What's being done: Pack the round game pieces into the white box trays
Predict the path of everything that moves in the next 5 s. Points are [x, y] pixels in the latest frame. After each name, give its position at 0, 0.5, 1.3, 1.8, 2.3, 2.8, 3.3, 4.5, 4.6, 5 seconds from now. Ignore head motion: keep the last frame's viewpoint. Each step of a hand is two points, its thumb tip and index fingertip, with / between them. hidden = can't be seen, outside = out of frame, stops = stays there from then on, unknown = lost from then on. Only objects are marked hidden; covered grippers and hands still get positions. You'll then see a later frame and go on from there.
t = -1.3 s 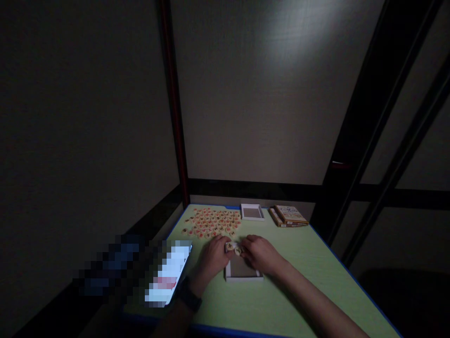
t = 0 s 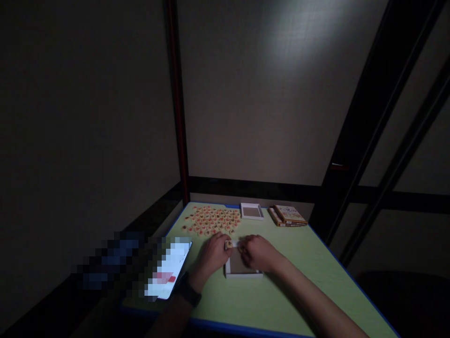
right hand: [245, 253]/[244, 252] [240, 249]/[244, 250] [241, 251]/[238, 246] [238, 249]/[236, 250] [243, 253]/[234, 252] [239, 251]/[237, 252] [243, 250]/[235, 246] [238, 252]/[235, 249] stops

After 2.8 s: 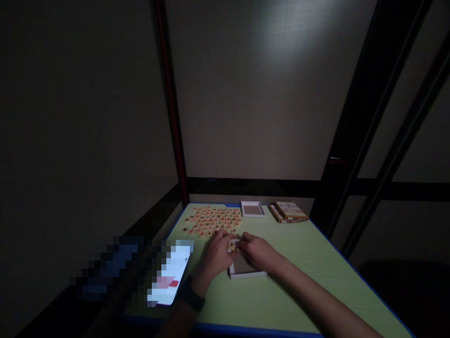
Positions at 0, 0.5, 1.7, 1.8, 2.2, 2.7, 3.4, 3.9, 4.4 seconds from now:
right hand: [242, 251]/[240, 252] [247, 249]/[238, 246] [241, 252]/[238, 249] [241, 252]/[239, 250] [241, 251]/[239, 250] [246, 243]/[241, 242] [244, 245]/[240, 243] [241, 250]/[234, 247] [242, 250]/[237, 247]

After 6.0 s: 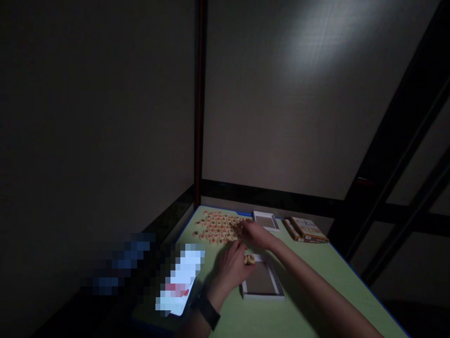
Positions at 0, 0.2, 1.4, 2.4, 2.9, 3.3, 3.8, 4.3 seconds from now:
round wooden game piece: hidden hidden [245, 239] [251, 247] [245, 248] [241, 249] [235, 241] hidden
left hand: [251, 264]/[247, 253] [243, 256]/[241, 243] [242, 232]/[244, 243] [252, 241]/[251, 249] [252, 246]/[246, 254] [242, 244]/[243, 239] [240, 238]/[239, 235] [217, 229]/[216, 228]
right hand: [243, 235]/[239, 233] [235, 235]/[231, 236] [251, 243]/[243, 236] [247, 257]/[250, 243] [254, 255]/[246, 241] [248, 252]/[244, 243] [238, 245]/[233, 237] [241, 225]/[236, 221]

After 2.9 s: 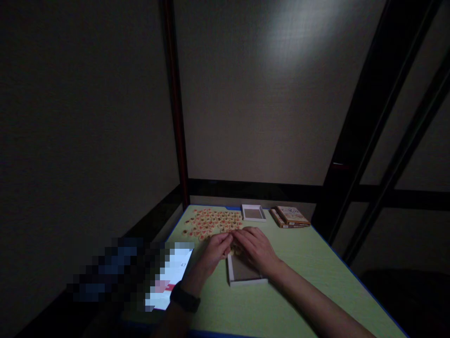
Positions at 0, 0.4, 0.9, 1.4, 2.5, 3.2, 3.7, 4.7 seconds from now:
round wooden game piece: [230, 240] [226, 241] [221, 234] hidden hidden hidden hidden hidden
left hand: [236, 237]/[231, 245] [228, 237]/[228, 232] [226, 231]/[225, 228] [203, 225]/[203, 225] [219, 241]/[221, 247] [220, 245]/[224, 246] [223, 247]/[226, 245] [224, 248]/[226, 243]
right hand: [239, 245]/[230, 233] [233, 243]/[229, 235] [224, 238]/[220, 231] [227, 219]/[224, 215] [225, 231]/[219, 227] [232, 236]/[230, 240] [225, 232]/[223, 232] [227, 214]/[224, 213]

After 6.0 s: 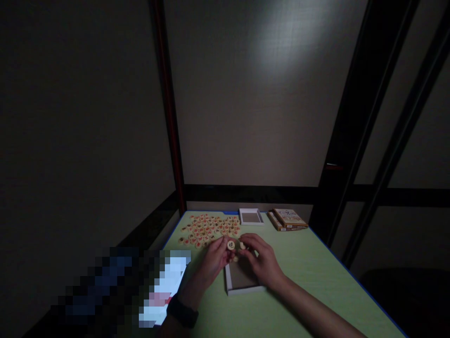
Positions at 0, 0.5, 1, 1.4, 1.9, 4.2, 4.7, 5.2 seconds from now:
round wooden game piece: [231, 245] [236, 251] [236, 261] hidden hidden [230, 265] stops
round wooden game piece: [242, 246] [240, 254] [239, 259] hidden hidden hidden hidden hidden
left hand: [229, 237]/[234, 244] [237, 243]/[237, 251] [216, 235]/[219, 246] [220, 248]/[224, 256] [221, 249]/[224, 257] [234, 270]/[233, 275] [232, 271]/[233, 276] [239, 271]/[232, 253]
right hand: [242, 249]/[237, 245] [238, 256]/[234, 249] [238, 265]/[233, 259] [232, 273]/[227, 269] [233, 271]/[226, 264] unknown

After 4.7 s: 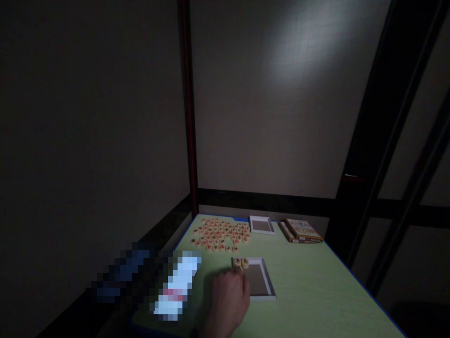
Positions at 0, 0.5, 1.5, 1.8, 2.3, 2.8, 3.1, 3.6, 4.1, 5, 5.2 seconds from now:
left hand: [241, 277]/[241, 282] [248, 278]/[241, 259] [244, 272]/[242, 262] [250, 276]/[242, 258] [244, 259]/[242, 260] [229, 257]/[230, 254] [232, 258]/[234, 255] [237, 265]/[238, 256] stops

